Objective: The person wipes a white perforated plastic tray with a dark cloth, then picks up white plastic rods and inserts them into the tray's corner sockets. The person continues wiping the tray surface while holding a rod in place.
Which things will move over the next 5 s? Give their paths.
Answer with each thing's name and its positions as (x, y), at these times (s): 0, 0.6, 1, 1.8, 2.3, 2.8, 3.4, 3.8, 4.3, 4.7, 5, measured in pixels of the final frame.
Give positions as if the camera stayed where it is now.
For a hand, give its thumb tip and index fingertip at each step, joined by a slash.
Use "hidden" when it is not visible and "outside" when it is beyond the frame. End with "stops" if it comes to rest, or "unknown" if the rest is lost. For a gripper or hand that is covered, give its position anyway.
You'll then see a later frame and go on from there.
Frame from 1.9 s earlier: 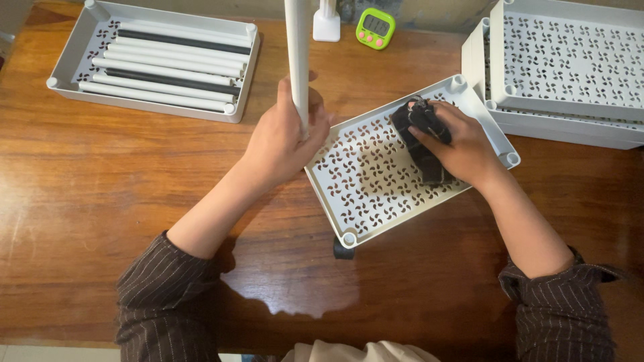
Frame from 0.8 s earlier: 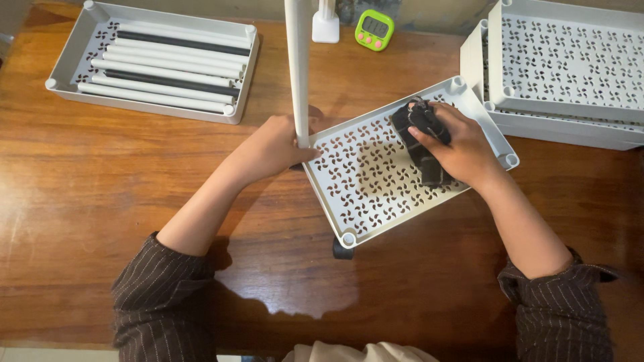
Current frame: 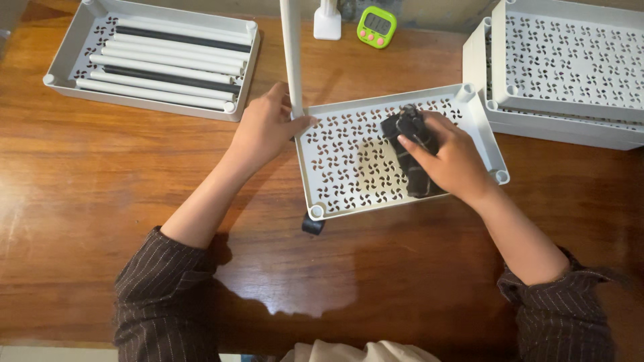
dark cloth: (414, 149) (394, 161) (401, 157) (397, 155) stops
white plastic rod: (152, 95) (152, 95) (152, 95) (152, 95) (152, 95) (152, 94) (154, 97) (154, 97) (159, 96) (166, 97) (168, 97)
left hand: (315, 121)/(293, 101) (313, 114)/(289, 113) (304, 106)/(290, 102) (237, 126)/(226, 93) (234, 125)/(235, 94) (233, 126)/(224, 96) (238, 129)/(235, 102) (238, 126)/(233, 101) (238, 125)/(234, 100) (235, 119)/(234, 99) (225, 111)/(233, 98)
right hand: (404, 141)/(411, 123) (398, 168)/(385, 134) (401, 162)/(391, 128) (398, 164)/(389, 126) (394, 164)/(386, 126) stops

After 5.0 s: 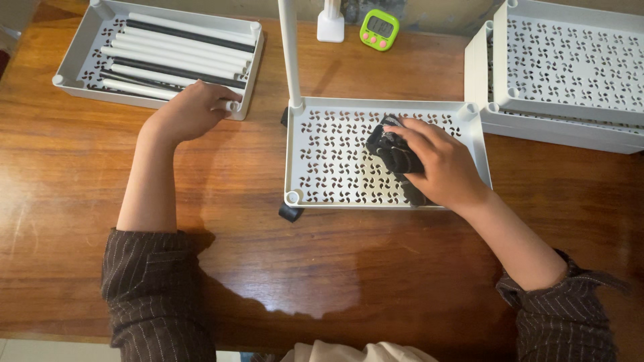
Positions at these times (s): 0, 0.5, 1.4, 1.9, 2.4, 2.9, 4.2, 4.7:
dark cloth: (397, 154) (395, 153) (403, 164) (437, 155) (498, 116) (399, 260) (394, 176) (399, 124)
white plastic rod: (172, 96) (175, 97) (323, 143) (367, 136) (378, 100) (376, 117) (378, 118) (362, 98)
left hand: (228, 110)/(236, 97) (252, 102)/(271, 82) (357, 179)/(389, 152) (336, 145)/(334, 126) (333, 141)/(335, 115) (336, 142)/(336, 123) (338, 142)/(337, 120) (329, 137)/(330, 112)
right hand: (396, 168)/(388, 128) (398, 169)/(388, 128) (379, 191)/(384, 131) (429, 149)/(417, 129) (482, 117)/(500, 86) (378, 292)/(379, 295) (382, 175)/(374, 156) (390, 126)/(393, 87)

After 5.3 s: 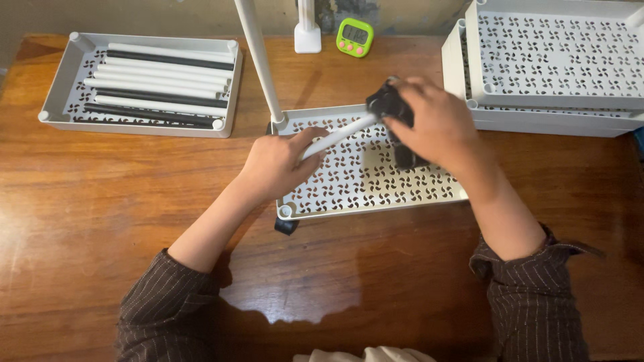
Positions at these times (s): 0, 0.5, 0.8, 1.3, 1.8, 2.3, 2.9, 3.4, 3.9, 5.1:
dark cloth: (397, 119) (364, 152) (410, 136) (409, 138) (408, 138) (339, 167) (417, 144) (392, 151) (364, 157) (364, 161)
white plastic rod: (346, 132) (352, 137) (352, 138) (353, 139) (352, 140) (355, 137) (355, 142) stops
right hand: (386, 121)/(391, 87) (358, 159)/(346, 126) (397, 132)/(402, 110) (405, 136)/(415, 111) (402, 136)/(413, 112) (346, 183)/(328, 143) (412, 148)/(404, 120) (390, 150)/(384, 122) (363, 166)/(348, 133) (365, 170)/(345, 132)

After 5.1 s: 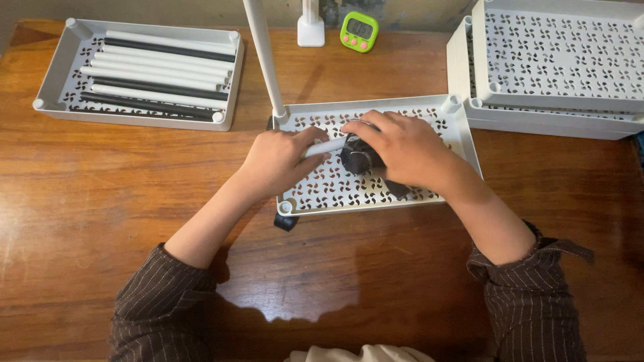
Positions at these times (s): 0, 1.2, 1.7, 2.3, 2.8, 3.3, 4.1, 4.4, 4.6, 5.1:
dark cloth: (366, 158) (422, 134) (374, 157) (404, 148) (436, 134) (438, 134) (359, 153) (411, 138) (431, 135) (435, 138)
white plastic rod: (357, 140) (361, 135) (362, 142) (362, 143) (364, 140) (366, 136) stops
left hand: (325, 158)/(320, 142) (315, 157)/(322, 139) (327, 157)/(316, 154) (331, 159)/(322, 154) (327, 165)/(333, 138) (327, 154)/(328, 143) (328, 156)/(324, 137) (325, 153)/(325, 141) (319, 144)/(321, 140) (316, 142)/(319, 140)
right hand: (367, 168)/(348, 128) (410, 133)/(404, 102) (379, 163)/(352, 122) (409, 152)/(387, 117) (443, 136)/(429, 102) (441, 135)/(434, 104) (359, 164)/(348, 117) (417, 142)/(404, 115) (437, 132)/(426, 104) (442, 136)/(436, 113)

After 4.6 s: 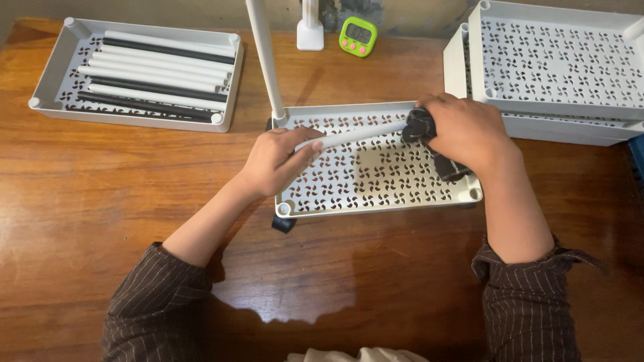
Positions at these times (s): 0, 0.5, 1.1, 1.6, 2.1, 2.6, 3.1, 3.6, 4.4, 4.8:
dark cloth: (429, 138) (432, 140) (432, 141) (414, 145) (372, 153) (432, 141) (432, 143) (414, 148) (432, 146) (419, 148)
right hand: (435, 135)/(424, 108) (440, 139)/(433, 116) (444, 135)/(430, 114) (417, 143)/(398, 120) (371, 162)/(355, 125) (437, 138)/(427, 114) (444, 143)/(438, 119) (425, 151)/(408, 122) (446, 145)/(424, 119) (433, 147)/(413, 121)

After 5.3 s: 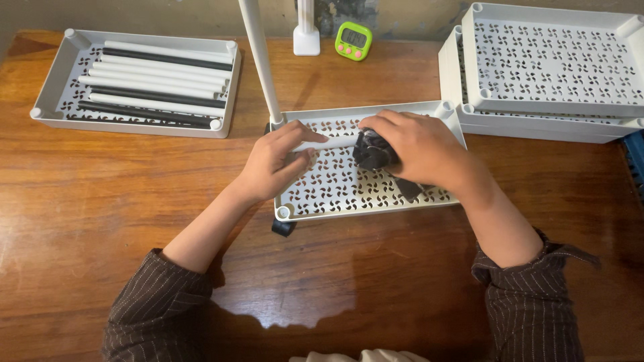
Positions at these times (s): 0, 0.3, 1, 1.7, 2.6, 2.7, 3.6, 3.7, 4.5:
dark cloth: (380, 156) (383, 156) (436, 147) (434, 149) (417, 151) (436, 152) (375, 159) (378, 156) (350, 171)
white plastic rod: (367, 140) (369, 143) (377, 144) (373, 143) (374, 145) (375, 147) (379, 141) stops
left hand: (309, 152)/(320, 143) (311, 160)/(324, 148) (320, 162)/(322, 146) (312, 160)/(315, 147) (322, 162)/(317, 148) (322, 161)/(315, 148) (318, 170)/(326, 148) (319, 165)/(328, 146) (326, 164)/(327, 149)
right hand: (377, 164)/(364, 125) (382, 164)/(369, 129) (437, 149)/(427, 124) (436, 148)/(429, 126) (410, 153)/(403, 139) (429, 152)/(426, 136) (370, 166)/(355, 132) (375, 163)/(359, 129) (351, 182)/(343, 143)

